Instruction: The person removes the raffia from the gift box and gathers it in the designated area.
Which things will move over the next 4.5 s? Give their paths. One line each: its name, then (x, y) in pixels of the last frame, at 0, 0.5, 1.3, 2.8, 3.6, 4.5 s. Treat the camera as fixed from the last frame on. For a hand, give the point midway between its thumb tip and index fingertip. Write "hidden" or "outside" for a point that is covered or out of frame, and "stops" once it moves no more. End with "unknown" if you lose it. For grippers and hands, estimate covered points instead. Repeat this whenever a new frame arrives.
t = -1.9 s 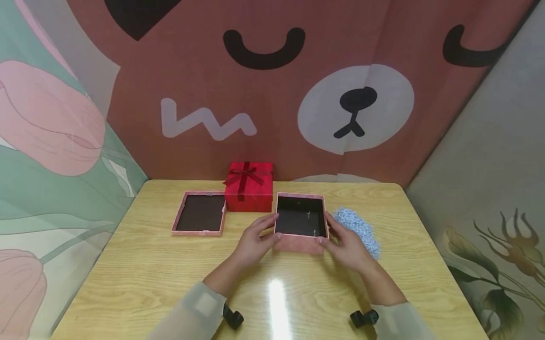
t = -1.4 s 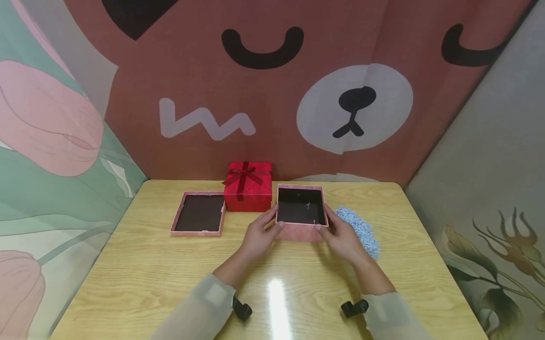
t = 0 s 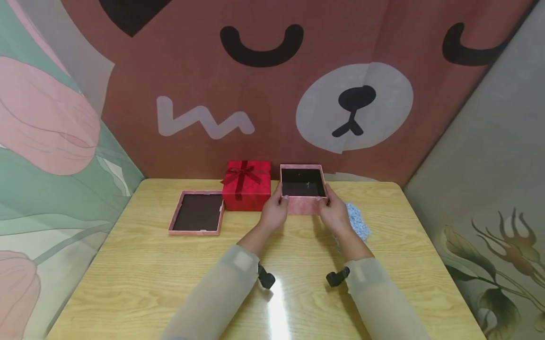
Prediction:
red box lid with ribbon bow: (247, 178) (247, 178) (247, 178) (247, 178) (247, 179) (249, 189)
left hand: (286, 188) (287, 185) (286, 184) (229, 186) (228, 191) (229, 202)
right hand: (325, 189) (326, 189) (315, 184) (271, 195) (268, 195) (272, 204)

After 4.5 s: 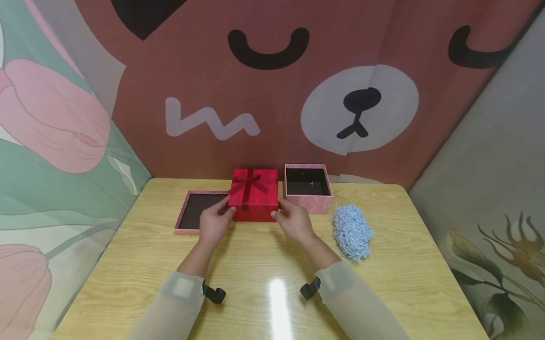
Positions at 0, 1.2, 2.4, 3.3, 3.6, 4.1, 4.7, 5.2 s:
red gift box base: (254, 213) (256, 237) (272, 251) (275, 245) stops
red box lid with ribbon bow: (254, 189) (257, 212) (275, 224) (279, 222) (279, 220) (278, 212) (271, 208) (264, 206)
left hand: (234, 202) (236, 231) (253, 243) (257, 240) (256, 239) (254, 231) (245, 226) (235, 225)
right hand: (277, 204) (285, 228) (304, 245) (308, 243) (309, 241) (309, 234) (304, 232) (297, 228)

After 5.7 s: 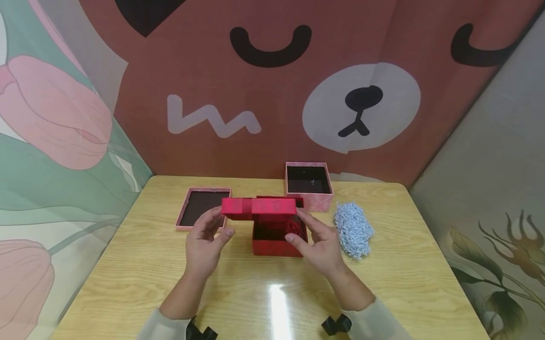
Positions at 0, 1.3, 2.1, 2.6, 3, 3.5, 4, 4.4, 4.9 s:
red box lid with ribbon bow: (259, 208) (232, 228) (208, 237) (200, 244) (197, 251) (194, 257) stops
left hand: (230, 221) (201, 225) (179, 245) (173, 256) (171, 263) (170, 266) stops
right hand: (294, 225) (266, 240) (239, 252) (228, 258) (223, 264) (218, 267) (216, 269) (216, 269) (218, 265)

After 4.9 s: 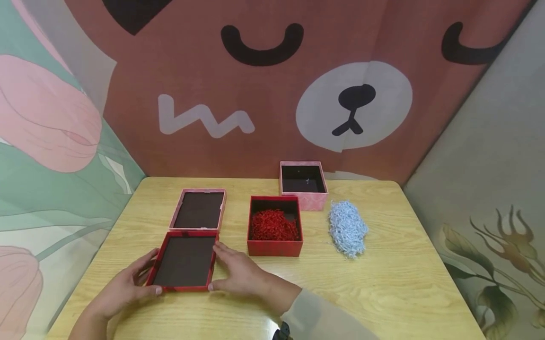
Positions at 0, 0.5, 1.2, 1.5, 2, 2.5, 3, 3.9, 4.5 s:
red raffia bunch: (273, 225) (273, 225) (273, 225) (273, 225) (273, 225) (273, 225) (258, 222) (256, 222) (255, 226)
left hand: (161, 269) (165, 259) (196, 249) (211, 243) (232, 236) (250, 232) (257, 230) stops
right hand: (212, 267) (218, 255) (240, 247) (251, 234) (263, 219) (263, 217) (263, 217) (258, 222) (255, 233)

